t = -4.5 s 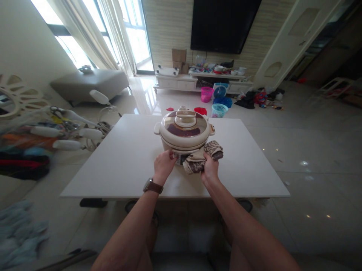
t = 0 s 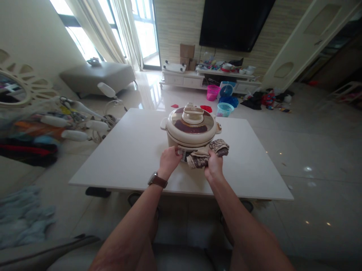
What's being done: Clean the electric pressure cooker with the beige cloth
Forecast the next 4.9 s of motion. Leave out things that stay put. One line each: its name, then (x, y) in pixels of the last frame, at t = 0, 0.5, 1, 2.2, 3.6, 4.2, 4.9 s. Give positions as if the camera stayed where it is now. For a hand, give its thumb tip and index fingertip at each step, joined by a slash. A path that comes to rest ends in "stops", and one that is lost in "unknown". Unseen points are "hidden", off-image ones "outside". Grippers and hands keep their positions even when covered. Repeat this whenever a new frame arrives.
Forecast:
beige cloth with brown pattern: (207, 154) (204, 159) (204, 158) (202, 161) (204, 158) (203, 157) (208, 152)
right hand: (208, 149)/(211, 146) (205, 155)/(207, 152) (205, 155)/(208, 152) (203, 157)/(206, 155) (205, 154)/(207, 151) (205, 153)/(206, 151) (208, 148)/(211, 144)

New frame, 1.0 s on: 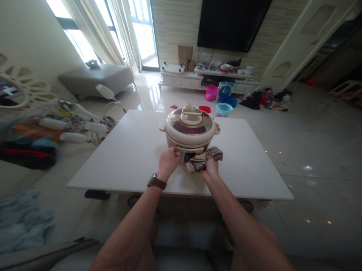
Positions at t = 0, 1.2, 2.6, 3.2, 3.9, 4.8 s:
beige cloth with brown pattern: (204, 159) (201, 161) (203, 158) (202, 157) (207, 152) (225, 134)
left hand: (178, 156)/(178, 155) (179, 156)/(178, 155) (180, 153)/(178, 154) (180, 153)/(178, 153) (180, 153)/(179, 154) (188, 161)/(180, 151)
right hand: (204, 156)/(207, 152) (202, 158)/(205, 156) (204, 154)/(206, 151) (204, 153)/(205, 151) (207, 149)/(210, 145) (224, 125)/(225, 124)

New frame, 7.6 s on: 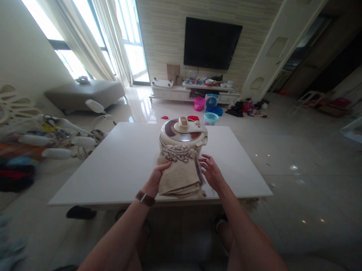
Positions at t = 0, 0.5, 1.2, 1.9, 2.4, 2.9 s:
beige cloth with brown pattern: (177, 155) (154, 132) (163, 135) (165, 152) (166, 162) (164, 159)
right hand: (205, 160)/(203, 156) (201, 157)/(200, 158) (204, 152)/(202, 154) (201, 152)/(199, 154) (201, 152)/(200, 154) (201, 145)/(201, 148)

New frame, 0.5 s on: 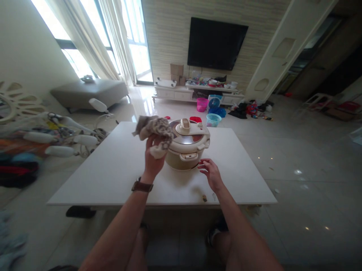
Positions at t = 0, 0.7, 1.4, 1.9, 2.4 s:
beige cloth with brown pattern: (154, 133) (164, 136) (166, 153) (167, 164) (165, 161)
right hand: (203, 160)/(201, 161) (206, 155)/(203, 157) (203, 155)/(201, 157) (203, 155)/(201, 156) (203, 147)/(203, 151)

